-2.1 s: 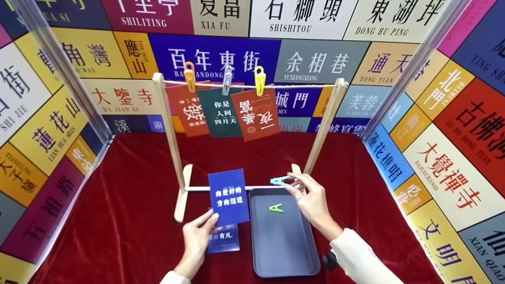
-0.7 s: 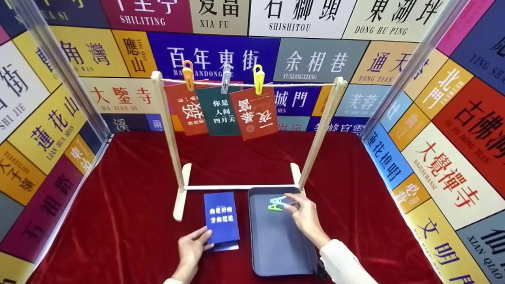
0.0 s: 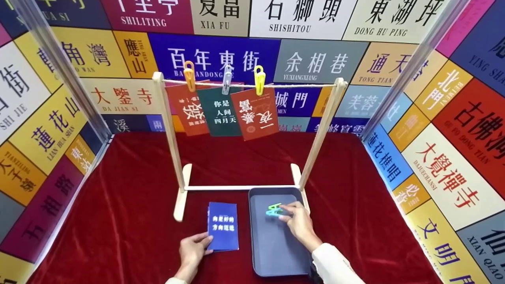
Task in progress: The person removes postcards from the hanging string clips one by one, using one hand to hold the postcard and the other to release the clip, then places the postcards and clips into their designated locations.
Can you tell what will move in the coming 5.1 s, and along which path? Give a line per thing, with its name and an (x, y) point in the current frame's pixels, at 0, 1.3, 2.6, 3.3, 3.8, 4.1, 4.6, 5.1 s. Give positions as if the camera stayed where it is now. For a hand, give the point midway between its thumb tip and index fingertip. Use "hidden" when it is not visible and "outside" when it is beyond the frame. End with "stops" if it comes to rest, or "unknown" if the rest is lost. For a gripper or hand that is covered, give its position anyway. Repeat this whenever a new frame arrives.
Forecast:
left hand: (216, 231) (215, 233) (215, 234) (215, 231) (217, 227) (219, 224) (223, 213) (228, 202)
right hand: (285, 208) (286, 211) (285, 213) (285, 212) (287, 208) (290, 207) (291, 197) (289, 188)

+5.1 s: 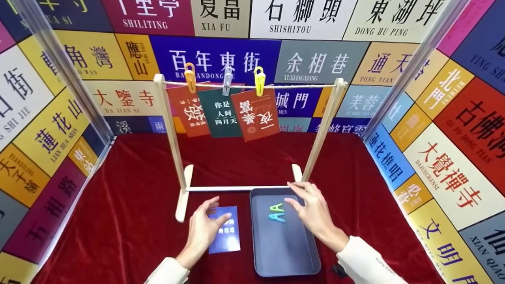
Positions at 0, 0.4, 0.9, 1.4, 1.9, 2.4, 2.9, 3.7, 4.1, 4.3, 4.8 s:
left hand: (230, 203) (235, 194) (239, 187) (240, 174) (241, 166) (243, 156) (243, 149) (245, 136) (247, 134) (247, 133) (249, 130)
right hand: (290, 189) (292, 180) (291, 172) (289, 159) (288, 149) (286, 137) (285, 124) (283, 104) (279, 99) (278, 96) (274, 88)

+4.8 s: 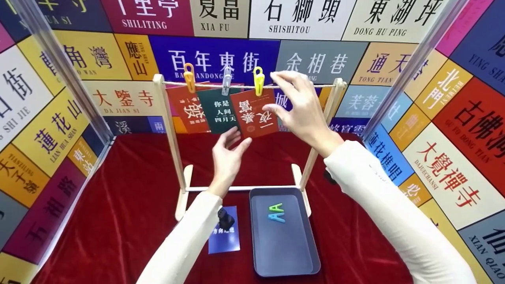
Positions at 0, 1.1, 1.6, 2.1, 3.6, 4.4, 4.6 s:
yellow clip: (259, 81) (259, 81) (259, 81) (258, 81) (261, 80) (267, 68) (267, 67)
right hand: (273, 87) (268, 75) (263, 70) (260, 69) (263, 69) (270, 58) (270, 59)

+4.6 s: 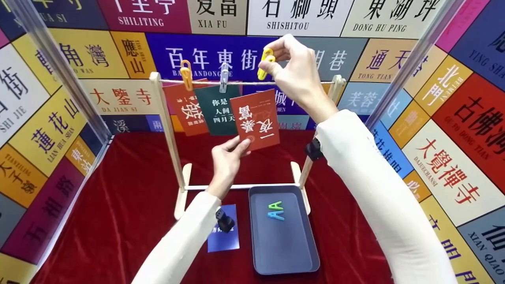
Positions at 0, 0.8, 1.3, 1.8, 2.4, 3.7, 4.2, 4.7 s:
red postcard reading 一夜暴富: (256, 121) (251, 123) (250, 128) (245, 131) (240, 136) (234, 158) (233, 166) (228, 178)
yellow clip: (265, 64) (272, 66) (274, 70) (273, 80) (279, 93) (280, 129) (279, 140) (277, 155)
left hand: (251, 133) (246, 137) (246, 141) (241, 144) (236, 150) (231, 170) (230, 179) (225, 189)
right hand: (269, 55) (274, 55) (279, 61) (282, 75) (291, 90) (290, 126) (289, 136) (286, 151)

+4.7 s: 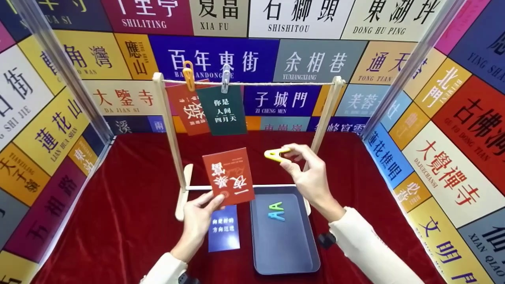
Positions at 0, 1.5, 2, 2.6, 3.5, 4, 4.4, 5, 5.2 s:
red postcard reading 一夜暴富: (229, 177) (229, 203) (227, 210) (224, 218) (224, 225) stops
yellow clip: (277, 155) (277, 196) (277, 206) (277, 211) (277, 221) (276, 223) stops
left hand: (226, 189) (225, 212) (221, 218) (220, 225) (220, 232) stops
right hand: (286, 151) (286, 189) (285, 201) (285, 209) (286, 218) stops

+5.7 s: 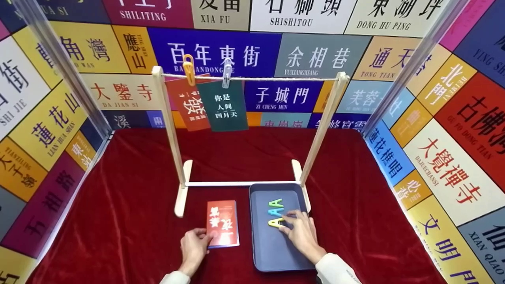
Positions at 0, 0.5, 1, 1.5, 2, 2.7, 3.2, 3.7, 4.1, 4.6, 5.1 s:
left hand: (216, 228) (213, 225) (212, 210) (215, 197) (216, 188) (213, 171) (214, 163) (211, 150) (212, 142) (211, 134) (212, 129)
right hand: (285, 217) (285, 215) (286, 199) (281, 188) (274, 176) (267, 160) (263, 144) (257, 129) (251, 117) (248, 95) (248, 79)

